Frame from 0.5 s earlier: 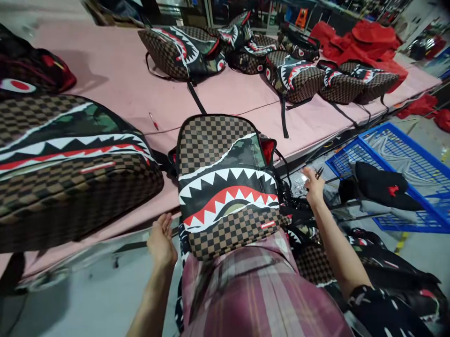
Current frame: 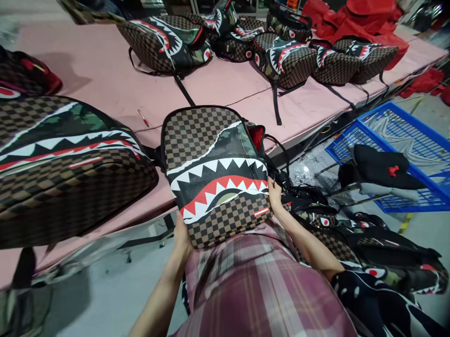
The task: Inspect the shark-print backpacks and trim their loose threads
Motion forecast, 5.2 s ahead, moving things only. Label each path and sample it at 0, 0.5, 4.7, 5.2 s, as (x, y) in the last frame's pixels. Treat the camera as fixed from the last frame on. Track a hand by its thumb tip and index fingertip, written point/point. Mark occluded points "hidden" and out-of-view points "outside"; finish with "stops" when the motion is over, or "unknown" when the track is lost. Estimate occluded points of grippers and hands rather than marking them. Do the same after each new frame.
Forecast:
checkered shark-print backpack with red lining: (215, 176) (206, 183) (205, 179) (218, 189)
small black thread snips: (287, 153) (268, 150) (268, 150) hidden
right hand: (270, 179)/(266, 177) (262, 185)/(259, 181) (248, 211)/(239, 218) (267, 214)/(254, 215)

